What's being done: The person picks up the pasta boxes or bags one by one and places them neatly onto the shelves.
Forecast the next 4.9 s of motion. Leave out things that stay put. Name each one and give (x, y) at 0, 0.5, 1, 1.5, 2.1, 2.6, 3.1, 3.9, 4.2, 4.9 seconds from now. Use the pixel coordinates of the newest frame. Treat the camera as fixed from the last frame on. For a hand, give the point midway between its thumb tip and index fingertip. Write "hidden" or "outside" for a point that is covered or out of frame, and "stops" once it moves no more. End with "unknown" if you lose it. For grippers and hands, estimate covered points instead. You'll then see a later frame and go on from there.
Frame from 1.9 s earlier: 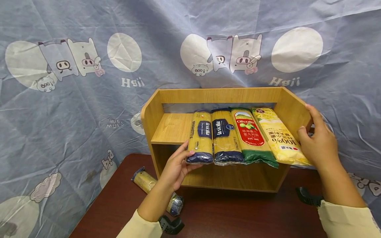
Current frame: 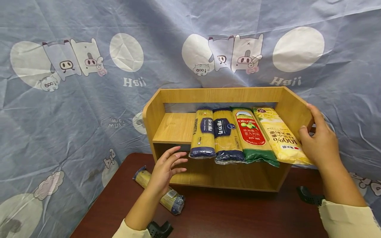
yellow and blue La Sicilia spaghetti pack: (160, 192) (160, 192) (160, 192) (160, 192) (160, 188) (161, 188) (158, 189) (149, 197) (148, 198) (146, 200)
left hand: (184, 150) (177, 158) (171, 169) (166, 181) (165, 188) (165, 190) (161, 193) (151, 207) (146, 203) (149, 204)

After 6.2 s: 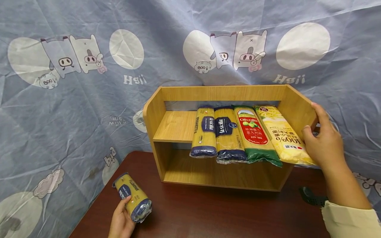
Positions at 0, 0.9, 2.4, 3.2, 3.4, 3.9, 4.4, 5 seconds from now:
yellow and blue La Sicilia spaghetti pack: hidden (133, 195) (136, 189) (137, 185) (138, 185) (144, 181) (156, 179) (163, 175)

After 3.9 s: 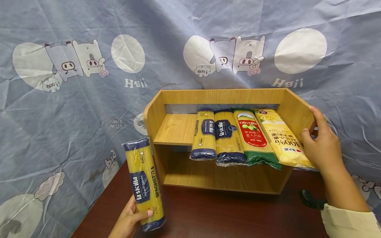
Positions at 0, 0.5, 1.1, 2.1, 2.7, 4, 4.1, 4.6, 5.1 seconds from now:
yellow and blue La Sicilia spaghetti pack: (144, 183) (156, 182) (163, 178) (170, 164) (174, 151) (176, 144) (176, 145) (179, 141) (181, 138)
left hand: (155, 199) (163, 197) (169, 191) (174, 178) (178, 160) (170, 162) (170, 162) (172, 157) (176, 151)

